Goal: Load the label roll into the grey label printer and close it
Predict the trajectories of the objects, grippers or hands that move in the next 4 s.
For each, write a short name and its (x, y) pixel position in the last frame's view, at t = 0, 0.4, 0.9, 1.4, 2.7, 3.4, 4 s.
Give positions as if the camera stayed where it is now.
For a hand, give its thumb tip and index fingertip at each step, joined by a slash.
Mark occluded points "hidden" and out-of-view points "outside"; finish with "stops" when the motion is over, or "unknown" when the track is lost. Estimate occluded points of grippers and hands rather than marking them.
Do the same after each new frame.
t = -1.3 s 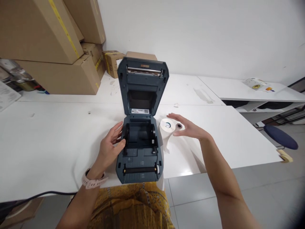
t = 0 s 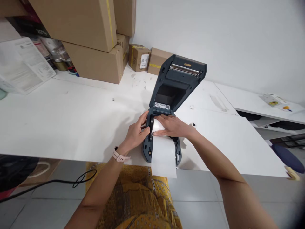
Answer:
grey label printer with hinged lid: (165, 111) (165, 111) (165, 111) (165, 111) (175, 114) (170, 132) (168, 131)
left hand: (150, 128)/(148, 111) (151, 128)/(149, 111) (151, 127)/(149, 112) (155, 130)/(150, 113) (168, 72)/(182, 79) (158, 153)/(165, 149) (142, 175)/(145, 177)
right hand: (153, 134)/(153, 120) (154, 171)/(156, 144) (151, 183)/(155, 149) (152, 183)/(155, 151) (159, 196)/(157, 179) (191, 189)/(184, 170) (183, 167)/(174, 144)

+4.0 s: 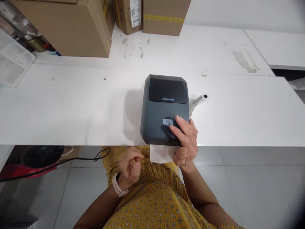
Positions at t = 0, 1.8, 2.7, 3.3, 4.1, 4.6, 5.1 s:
grey label printer with hinged lid: (166, 109) (166, 112) (166, 83) stops
large white label roll: (162, 103) (162, 103) (162, 103) (160, 102) (179, 94) (190, 89) (190, 90)
left hand: (139, 158)/(144, 159) (147, 141)/(139, 116) (151, 109)/(146, 80) (146, 107)/(145, 91) stops
right hand: (184, 150)/(172, 125) (197, 144)/(194, 118) outside (152, 111)/(153, 93) unknown

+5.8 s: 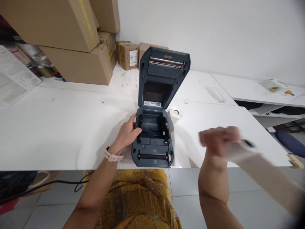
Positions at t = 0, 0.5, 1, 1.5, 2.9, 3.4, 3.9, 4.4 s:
small white paper roll: (236, 149) (153, 134) (151, 135) (151, 135) (152, 134) (152, 129) (151, 129) (151, 133)
right hand: (234, 144)/(215, 125) (148, 139)/(146, 130) (150, 136)/(144, 130) (156, 135)/(148, 132) (154, 140)/(146, 131) (152, 155)/(147, 134) (155, 154)/(149, 148) (159, 167)/(150, 161)

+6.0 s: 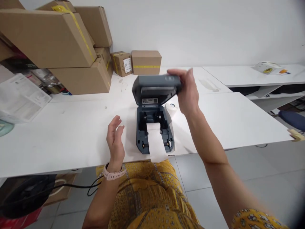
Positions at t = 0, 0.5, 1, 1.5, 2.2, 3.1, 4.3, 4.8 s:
grey label printer with hinged lid: (154, 108) (155, 126) (154, 125) (154, 125) (154, 125) (154, 114) (156, 118) (153, 107)
small white paper roll: (153, 127) (153, 127) (153, 127) (153, 127) (153, 127) (153, 127) hidden (153, 103)
left hand: (121, 126)/(118, 116) (150, 135)/(143, 118) (140, 160)/(146, 167) (158, 155)/(172, 169) (155, 161)/(155, 172) (141, 127)/(135, 117) (145, 125)/(137, 110) (143, 124)/(135, 109)
right hand: (190, 76)/(165, 72) (167, 138)/(156, 130) (169, 139)/(159, 129) (169, 138)/(157, 132) (162, 138)/(156, 133) (179, 102)/(178, 71) unknown

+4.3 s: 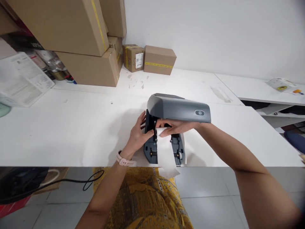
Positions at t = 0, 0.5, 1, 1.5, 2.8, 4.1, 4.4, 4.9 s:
grey label printer with hinged lid: (167, 124) (165, 111) stops
large white label roll: (185, 114) (185, 114) (185, 114) (185, 114) hidden (161, 125) stops
small white paper roll: hidden (171, 109) (173, 101) (206, 127) (199, 132) stops

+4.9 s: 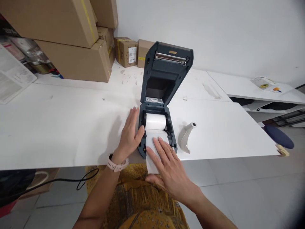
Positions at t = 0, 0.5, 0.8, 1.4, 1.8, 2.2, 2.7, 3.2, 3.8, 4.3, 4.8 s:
grey label printer with hinged lid: (158, 104) (158, 104) (159, 103) (160, 127) (159, 126) (160, 127) (160, 127) (160, 127) (160, 127) (159, 128) (164, 119)
left hand: (146, 126)/(142, 108) (170, 180)/(172, 151) (168, 184)/(170, 163) (146, 149)/(133, 127) (152, 147)/(136, 126) (162, 166)/(160, 183) (165, 170)/(164, 180) (138, 157)/(139, 143) (146, 153)/(136, 131) (140, 154)/(138, 136) (135, 124)/(134, 109)
right hand: (145, 179)/(146, 147) (205, 126)/(191, 120) (206, 52)/(181, 49) (185, 147)/(174, 135) unknown

